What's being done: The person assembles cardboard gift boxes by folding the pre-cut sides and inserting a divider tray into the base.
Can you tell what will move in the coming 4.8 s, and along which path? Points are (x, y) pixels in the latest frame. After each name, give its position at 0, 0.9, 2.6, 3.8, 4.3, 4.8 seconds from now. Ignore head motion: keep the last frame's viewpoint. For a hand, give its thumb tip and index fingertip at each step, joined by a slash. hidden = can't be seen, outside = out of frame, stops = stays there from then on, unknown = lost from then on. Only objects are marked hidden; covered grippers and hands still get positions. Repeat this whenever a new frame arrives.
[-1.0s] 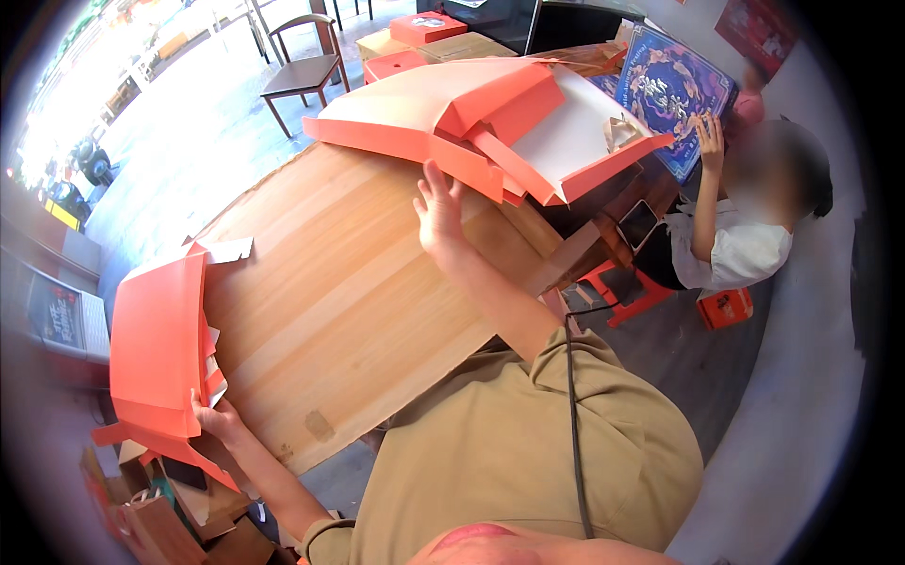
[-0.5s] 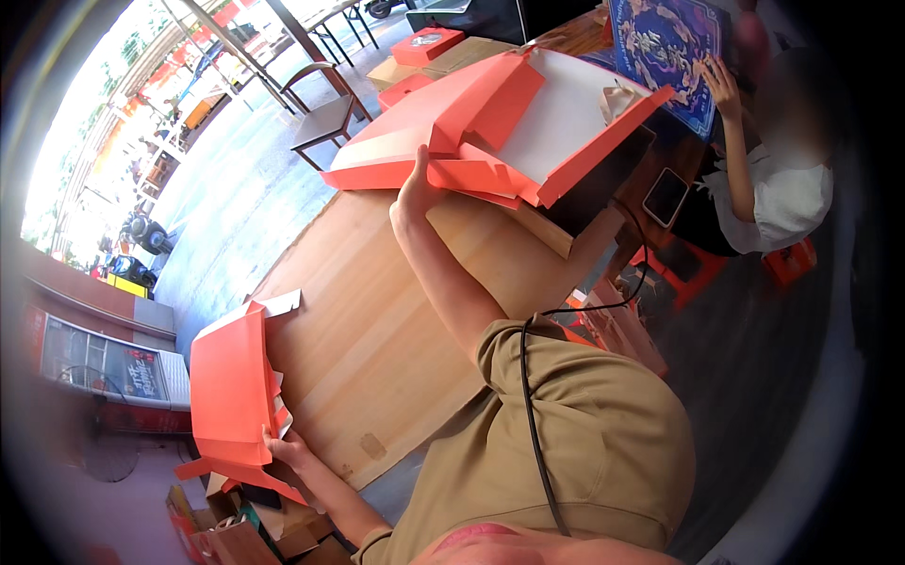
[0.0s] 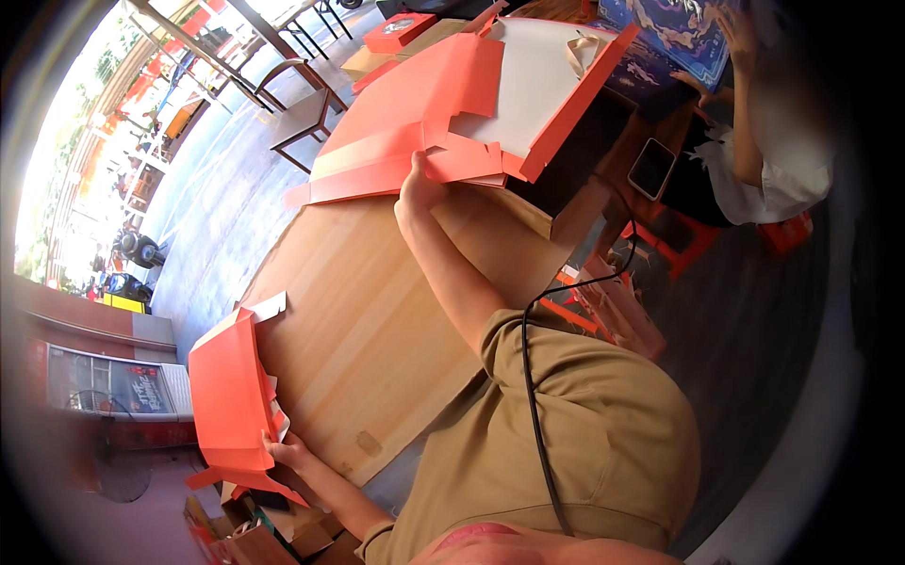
stack of flat red box blanks: (229, 400) (231, 397) (233, 397) (200, 381) (205, 296) (276, 165)
unfolded red gift box with white lining and ribbon handle: (460, 113) (460, 129) (483, 183) (416, 286) (381, 286) (395, 273)
left hand: (258, 430)/(256, 415) (259, 428)/(256, 415) (258, 433)/(249, 423) (237, 456)/(236, 442) (229, 421)/(228, 402) (244, 291)/(245, 269)
right hand: (419, 147)/(424, 159) (434, 166)/(444, 164) (543, 252)/(539, 231) (478, 290)/(472, 279) (429, 301)/(424, 297) (498, 278)/(496, 275)

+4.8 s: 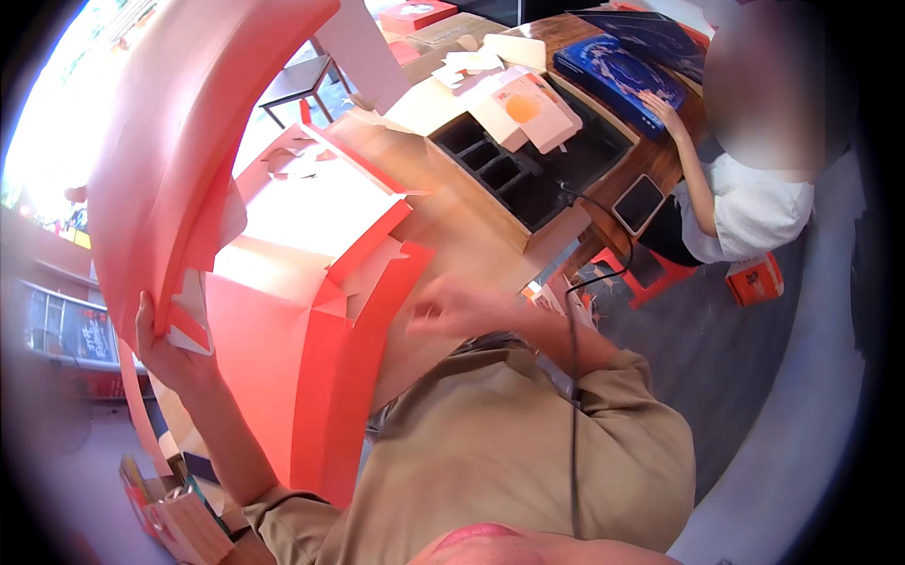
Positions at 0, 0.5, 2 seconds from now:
stack of flat red box blanks: (184, 155) (206, 135) (169, 176)
small flat white cartons with orange circle: (525, 110) (524, 114) (446, 89)
left hand: (135, 302)/(141, 274) (158, 273)/(163, 252) (155, 316)/(153, 303)
right hand: (416, 322)/(417, 314) (516, 92)/(546, 64) (440, 93)/(442, 88)

